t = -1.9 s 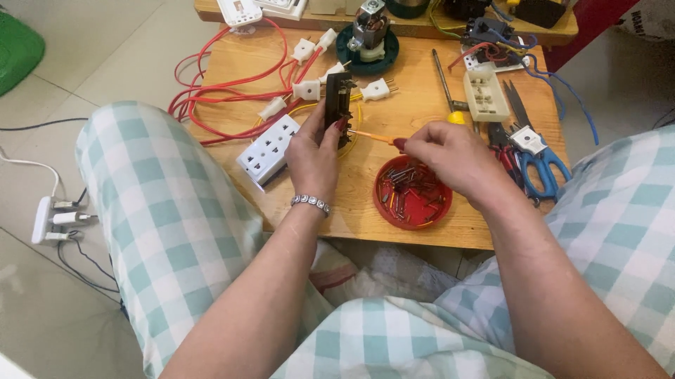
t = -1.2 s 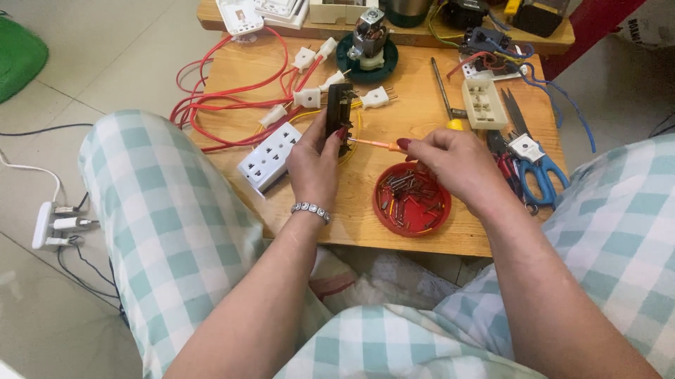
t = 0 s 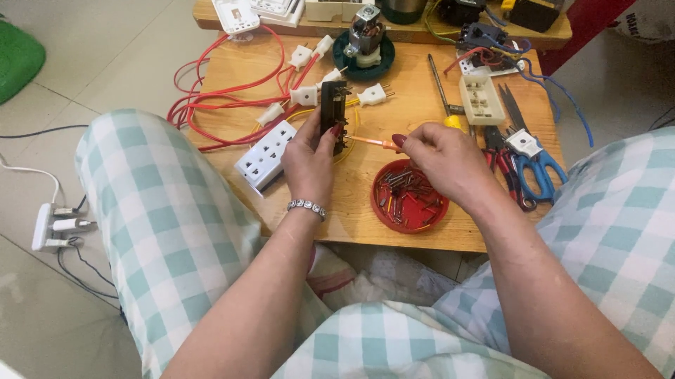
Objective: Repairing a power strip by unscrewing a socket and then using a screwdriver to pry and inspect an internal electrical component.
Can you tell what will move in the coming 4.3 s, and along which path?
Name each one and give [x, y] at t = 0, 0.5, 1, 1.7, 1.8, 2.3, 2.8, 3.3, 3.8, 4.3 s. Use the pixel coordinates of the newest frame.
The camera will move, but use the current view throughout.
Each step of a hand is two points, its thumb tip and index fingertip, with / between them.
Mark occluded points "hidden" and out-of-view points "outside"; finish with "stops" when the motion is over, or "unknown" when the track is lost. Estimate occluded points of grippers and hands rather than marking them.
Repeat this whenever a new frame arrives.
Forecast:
black socket base with metal contacts: [333, 114] [337, 115] [339, 116] [341, 117] [342, 117] [341, 118] [331, 118] [350, 119] [356, 121] [356, 120]
small orange tester screwdriver: [387, 144] [390, 147] [391, 149] [392, 148] [393, 147] [391, 146] [423, 135] [388, 136] stops
left hand: [331, 131]/[317, 105] [336, 132]/[323, 106] [339, 132]/[326, 107] [341, 133]/[327, 107] [340, 133]/[327, 108] [341, 133]/[327, 109] [325, 119]/[314, 110] [336, 126]/[335, 112] [351, 128]/[345, 113] [353, 127]/[347, 111]
right hand: [402, 146]/[403, 154] [402, 156]/[395, 150] [404, 156]/[397, 151] [402, 157]/[395, 155] [402, 157]/[394, 156] [404, 156]/[397, 160] [441, 147]/[436, 139] [394, 140]/[397, 131] [364, 153]/[374, 136] [363, 153]/[376, 132]

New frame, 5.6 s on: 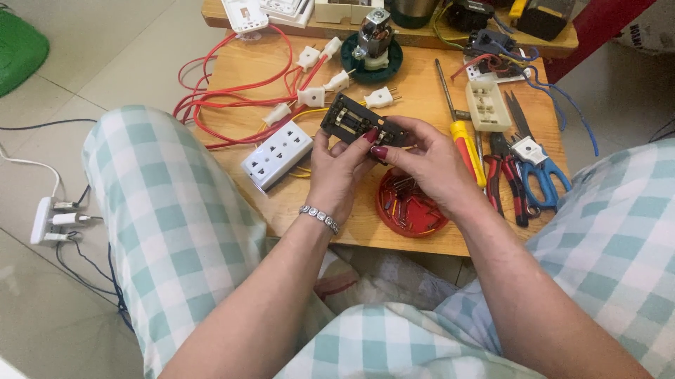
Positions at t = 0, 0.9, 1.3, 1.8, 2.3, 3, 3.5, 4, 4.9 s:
black socket base with metal contacts: [365, 126] [381, 142] [360, 134] [339, 129] [353, 133] [344, 131] [347, 127] [356, 130] [358, 131]
small orange tester screwdriver: [399, 141] [399, 141] [399, 141] [399, 141] [421, 135] [374, 159] [385, 159] [414, 159] [410, 154]
left hand: [374, 134]/[346, 119] [383, 162]/[377, 135] [366, 146]/[357, 130] [345, 122]/[331, 117] [364, 143]/[347, 124] [354, 135]/[339, 129] [359, 140]/[344, 126] [367, 149]/[353, 130] [368, 151]/[357, 130]
right hand: [378, 152]/[392, 119] [408, 160]/[400, 111] [425, 156]/[422, 121] [431, 161]/[438, 155] [443, 148]/[436, 139] [366, 178]/[368, 167] [384, 161]/[389, 148] [422, 168]/[415, 159] [417, 159]/[413, 155]

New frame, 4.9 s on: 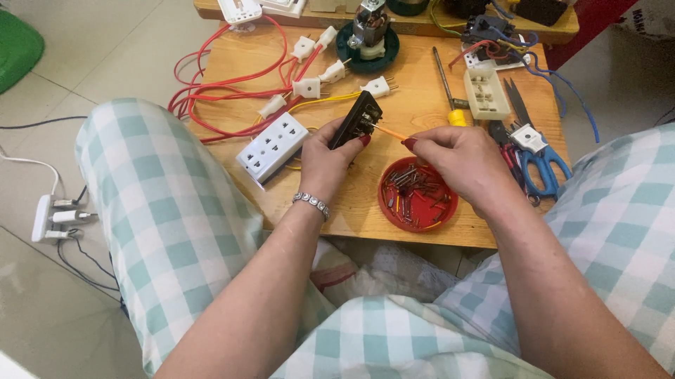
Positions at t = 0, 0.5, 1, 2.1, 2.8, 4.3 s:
right hand: [416, 150]/[412, 147] [415, 148]/[407, 159] [417, 149]/[402, 157] [412, 153]/[409, 142] [421, 153]/[409, 154] [420, 155]/[412, 137]

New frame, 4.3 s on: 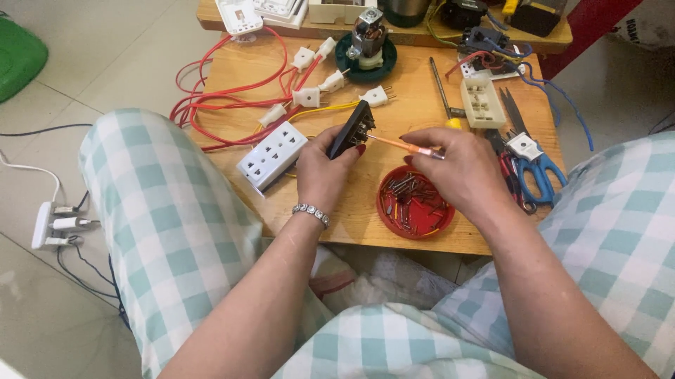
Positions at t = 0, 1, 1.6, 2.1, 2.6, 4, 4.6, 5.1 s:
black socket base with metal contacts: [352, 131] [357, 143] [357, 144] [355, 143] [365, 134] [402, 121] [397, 123] [392, 126]
small orange tester screwdriver: [406, 146] [426, 140] [425, 149] stops
yellow wire: [291, 175] [291, 175] [291, 175] [291, 175] [291, 175] [368, 135] [360, 150] [350, 139]
left hand: [361, 151]/[350, 131] [362, 132]/[349, 128] [362, 132]/[353, 130] [363, 134]/[353, 130] [328, 114]/[358, 108] [354, 140]/[355, 136] [351, 121]/[347, 106] [352, 123]/[352, 111]
right hand: [415, 161]/[408, 143] [438, 151]/[431, 137] [383, 155]/[383, 138] [373, 162]/[378, 142] [347, 175]/[375, 140] [395, 141]/[398, 141] [387, 146]/[397, 144] [415, 104]/[376, 128]

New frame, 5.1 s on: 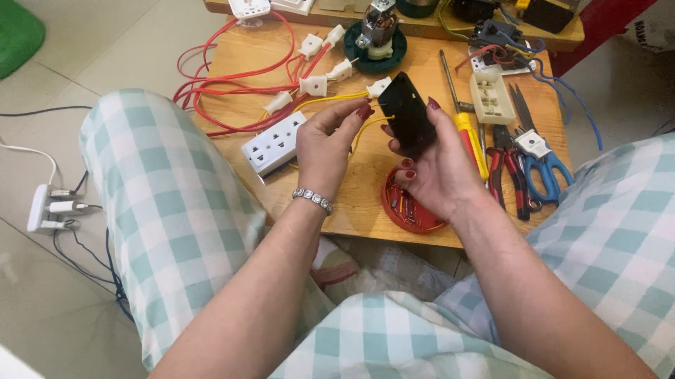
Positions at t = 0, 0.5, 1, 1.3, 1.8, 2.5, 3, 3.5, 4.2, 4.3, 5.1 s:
black socket base with metal contacts: [406, 115] [392, 120] [388, 123] [386, 123] [377, 111] [380, 115] [375, 117] [378, 118] [375, 124] [376, 124] [374, 133]
yellow wire: [363, 126] [345, 127] [340, 127] [340, 127] [355, 126] [367, 105] [363, 106] [365, 110] [356, 114] [357, 114] [373, 118]
left hand: [363, 111]/[364, 98] [365, 116]/[366, 100] [360, 116]/[362, 104] [362, 116]/[364, 105] [359, 113]/[361, 102] [371, 121]/[370, 119] [369, 119]/[365, 118] [371, 122]/[367, 120] [366, 123]/[358, 119] [366, 123]/[358, 118] [374, 137]/[361, 118]
right hand: [432, 92]/[388, 117] [420, 105]/[381, 135] [415, 108]/[380, 138] [409, 111]/[377, 136] [372, 135]/[381, 125] [371, 151]/[399, 109] [369, 156]/[393, 114] [370, 157]/[394, 118] [373, 158]/[393, 125] [372, 159]/[392, 125] [408, 133]/[406, 122]

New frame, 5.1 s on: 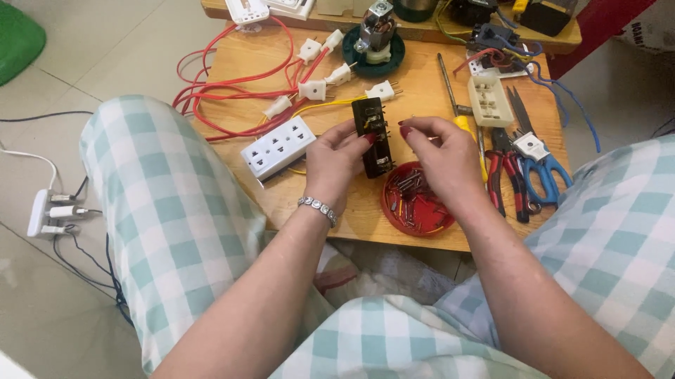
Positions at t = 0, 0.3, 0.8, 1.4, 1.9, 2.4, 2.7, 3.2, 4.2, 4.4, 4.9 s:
yellow wire: [371, 122] [375, 125] [384, 129] [383, 131] [387, 129] [388, 131] stops
left hand: [372, 140]/[360, 122] [375, 140]/[365, 119] [377, 145]/[375, 122] [378, 143]/[373, 118] [376, 144]/[374, 120] [380, 142]/[376, 123] [377, 140]/[373, 120] [376, 144]/[373, 122] stops
right hand: [407, 137]/[405, 126] [407, 131]/[402, 121] [398, 129]/[395, 120] [399, 138]/[399, 134] [409, 130]/[405, 129] [408, 130]/[404, 133] [405, 132]/[403, 134] stops

